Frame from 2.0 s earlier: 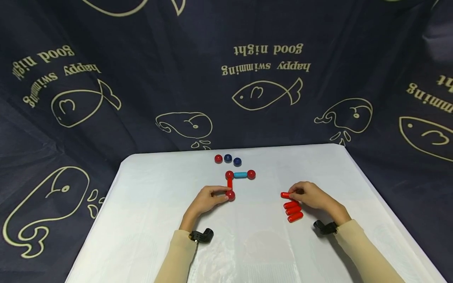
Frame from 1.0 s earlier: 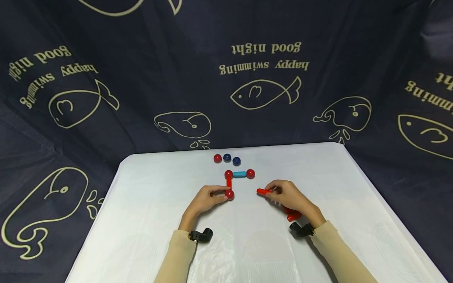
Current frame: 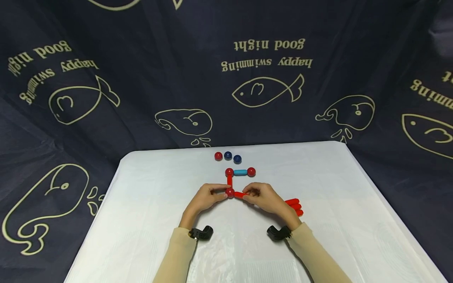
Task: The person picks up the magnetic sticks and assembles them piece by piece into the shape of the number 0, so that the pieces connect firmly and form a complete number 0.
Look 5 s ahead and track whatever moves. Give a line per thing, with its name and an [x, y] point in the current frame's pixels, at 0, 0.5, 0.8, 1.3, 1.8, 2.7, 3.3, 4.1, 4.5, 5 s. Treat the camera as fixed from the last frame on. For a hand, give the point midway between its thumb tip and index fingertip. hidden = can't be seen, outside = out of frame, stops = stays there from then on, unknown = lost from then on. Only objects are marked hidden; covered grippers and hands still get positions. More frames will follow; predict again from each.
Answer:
red magnetic stick: [241, 195] [241, 196] [240, 199] [235, 203] [232, 204] stops
right hand: [244, 198] [246, 199] [245, 202] [238, 208] [234, 208] [234, 209] [233, 210] [229, 212] [231, 210] [233, 206]

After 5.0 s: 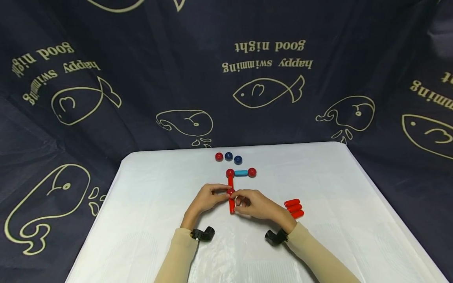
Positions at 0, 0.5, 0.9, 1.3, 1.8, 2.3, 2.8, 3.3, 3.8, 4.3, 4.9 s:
dark blue magnetic ball: [238, 160] [238, 160] [238, 160] [238, 160] [238, 159] [238, 160] [241, 158] [240, 165] [238, 181] [237, 200] [235, 214]
right hand: [234, 206] [237, 189] [236, 171] [237, 161] [240, 157] [239, 159] [242, 157] [241, 164] [239, 182] [238, 201] [235, 216]

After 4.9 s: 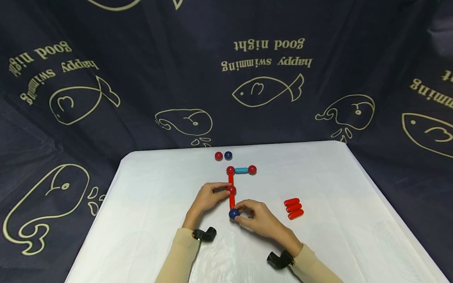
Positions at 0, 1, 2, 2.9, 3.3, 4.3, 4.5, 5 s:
red magnetic stick: [232, 202] [232, 202] [233, 202] [234, 194] stops
dark blue magnetic ball: [234, 214] [233, 214] [234, 214] [235, 206] stops
red magnetic stick: [292, 202] [292, 202] hidden [291, 199] [290, 197] [266, 186] [263, 189] [254, 196]
left hand: [230, 190] [230, 189] [236, 214] [237, 208] stops
right hand: [234, 216] [236, 215] [280, 195] [291, 198] [291, 198] [266, 188] [262, 191] [253, 198]

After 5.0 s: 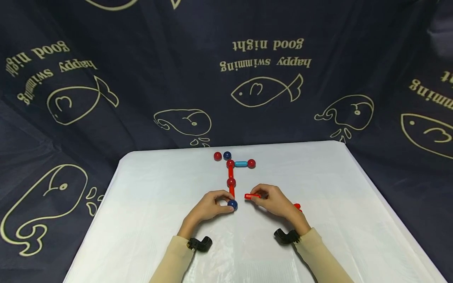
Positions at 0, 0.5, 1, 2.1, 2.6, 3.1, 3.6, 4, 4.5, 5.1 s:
red magnetic stick: [253, 197] [249, 200] [247, 203] stops
right hand: [252, 198] [248, 202] [246, 205] [245, 205] [242, 189] [232, 166] [228, 154] [227, 154] [227, 154] [235, 152]

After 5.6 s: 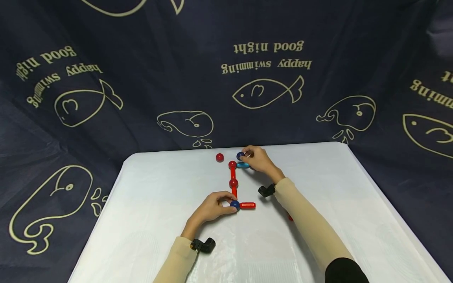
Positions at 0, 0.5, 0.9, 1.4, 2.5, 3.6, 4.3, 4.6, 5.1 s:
dark blue magnetic ball: [241, 156] [243, 157] [244, 161] [246, 167] [252, 188] [264, 204] stops
right hand: [242, 155] [245, 157] [246, 161] [248, 167] [254, 188] [265, 206] [276, 198] [290, 200] [291, 204]

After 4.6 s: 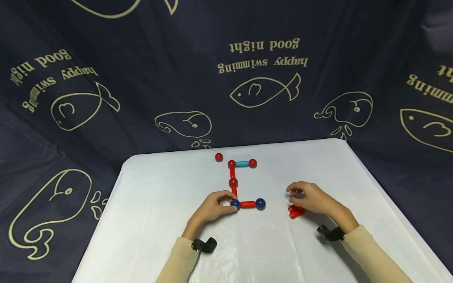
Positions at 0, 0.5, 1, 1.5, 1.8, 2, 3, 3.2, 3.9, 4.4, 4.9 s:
red magnetic stick: [294, 208] [293, 205] [289, 201] [273, 194] [268, 191] [266, 190] [258, 188] stops
left hand: [237, 205] [237, 205] [237, 205] [237, 205] [237, 204] [237, 204] [237, 204] [237, 204] [237, 204] [238, 205] [227, 188]
right hand: [289, 198] [290, 202] [288, 204] [273, 194] [266, 188] [265, 187] [259, 185] [259, 185] [258, 186] [259, 188] [260, 200]

